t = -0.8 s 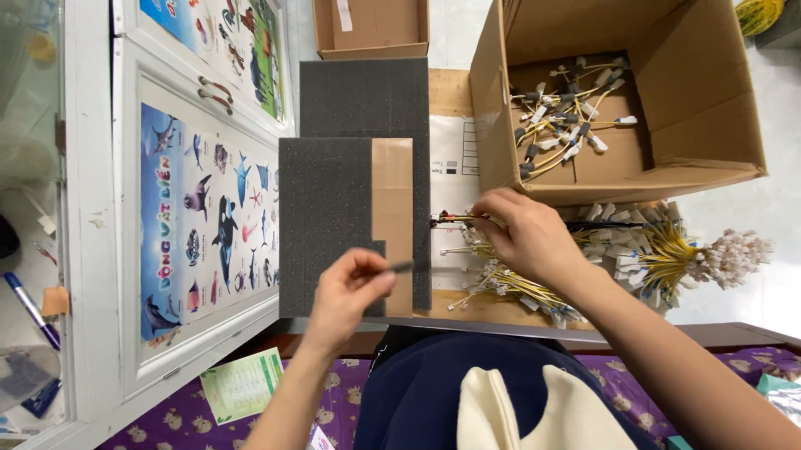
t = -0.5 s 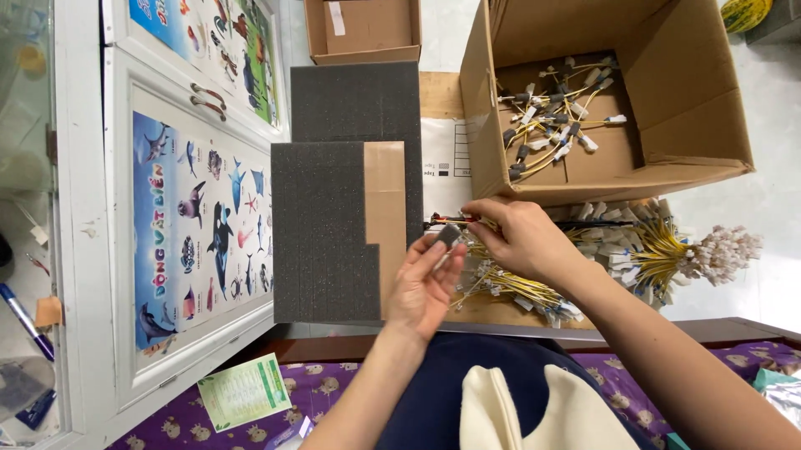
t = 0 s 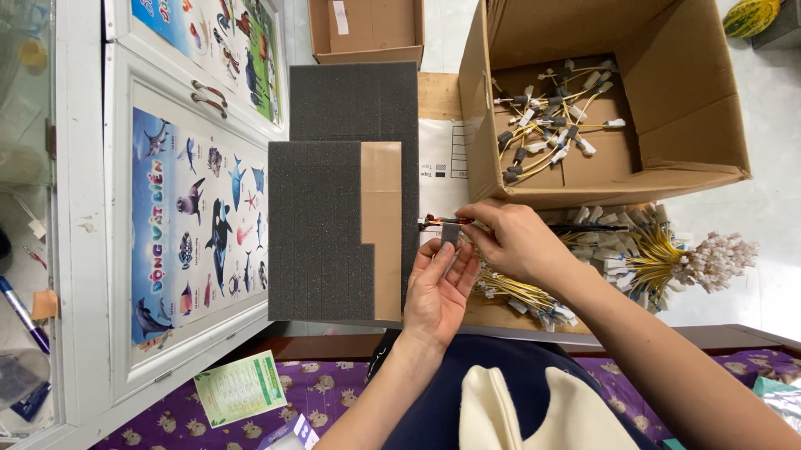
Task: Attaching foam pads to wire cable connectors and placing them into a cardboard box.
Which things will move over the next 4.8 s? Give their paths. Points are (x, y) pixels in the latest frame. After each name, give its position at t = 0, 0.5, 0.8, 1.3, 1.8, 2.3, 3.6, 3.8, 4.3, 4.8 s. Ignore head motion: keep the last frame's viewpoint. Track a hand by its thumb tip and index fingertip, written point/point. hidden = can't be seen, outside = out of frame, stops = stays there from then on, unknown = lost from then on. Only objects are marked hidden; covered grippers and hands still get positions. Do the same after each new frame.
yellow wire cable with white connectors: (456, 222) (457, 227) (461, 228) (456, 243) (460, 254) (463, 252) hidden hidden hidden hidden
small gray foam pad: (449, 234) (446, 230) (448, 229) (447, 230) (444, 253) (446, 252) hidden hidden hidden hidden
yellow wire cable with white connectors: hidden hidden hidden hidden hidden hidden (478, 239) (451, 219) (458, 220) (458, 220)
small gray foam pad: (368, 256) (368, 256) (368, 256) hidden hidden hidden (375, 253) (380, 248) (454, 232) (450, 229)
left hand: (443, 249)/(438, 243) (441, 241)/(438, 238) (445, 224)/(444, 229) (390, 211)/(462, 228) (449, 258)/(448, 215) (431, 257)/(420, 199) (382, 275)/(364, 253) (386, 269)/(370, 252) (444, 245)/(443, 239) (442, 237)/(441, 235)
right hand: (465, 230)/(462, 216) (464, 232)/(460, 216) (469, 236)/(462, 217) (479, 252)/(465, 230) (473, 263)/(470, 249) (472, 261)/(469, 250) (477, 249)/(474, 239) (456, 222)/(459, 215) (468, 227)/(468, 211) (467, 228)/(465, 213)

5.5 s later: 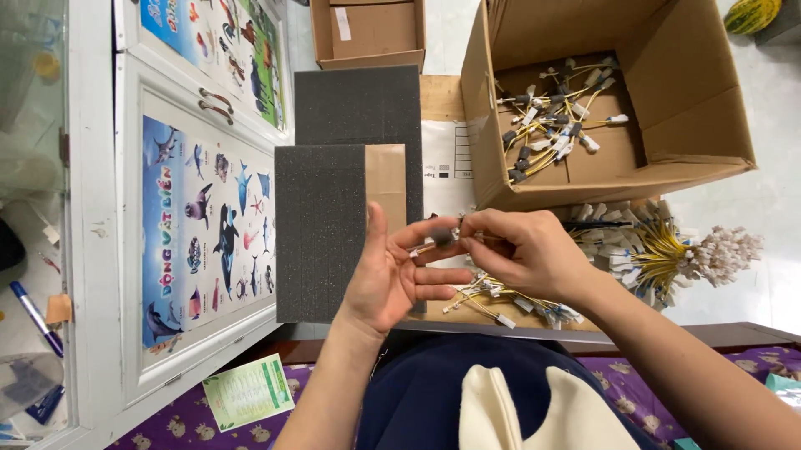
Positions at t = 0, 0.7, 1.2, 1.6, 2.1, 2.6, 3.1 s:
yellow wire cable with white connectors: (456, 239) (461, 257) (556, 146) hidden hidden hidden hidden
small gray foam pad: (442, 236) (446, 258) hidden hidden hidden hidden hidden
yellow wire cable with white connectors: (483, 307) (483, 307) (483, 307) (464, 288) (453, 217) (457, 220) (461, 220)
small gray foam pad: hidden hidden hidden (373, 279) (388, 263) (448, 242) (455, 232)
left hand: (374, 209)/(454, 226) (418, 239)/(429, 202) (412, 243)/(397, 201) (371, 296)/(375, 260) (388, 296)/(379, 275) (442, 252)/(442, 241) (446, 241)/(446, 238)
right hand: (469, 247)/(463, 228) (471, 267)/(460, 253) (549, 170)/(548, 153) (456, 294)/(462, 287) (458, 224)/(458, 215) (465, 227)/(461, 213) (469, 226)/(461, 214)

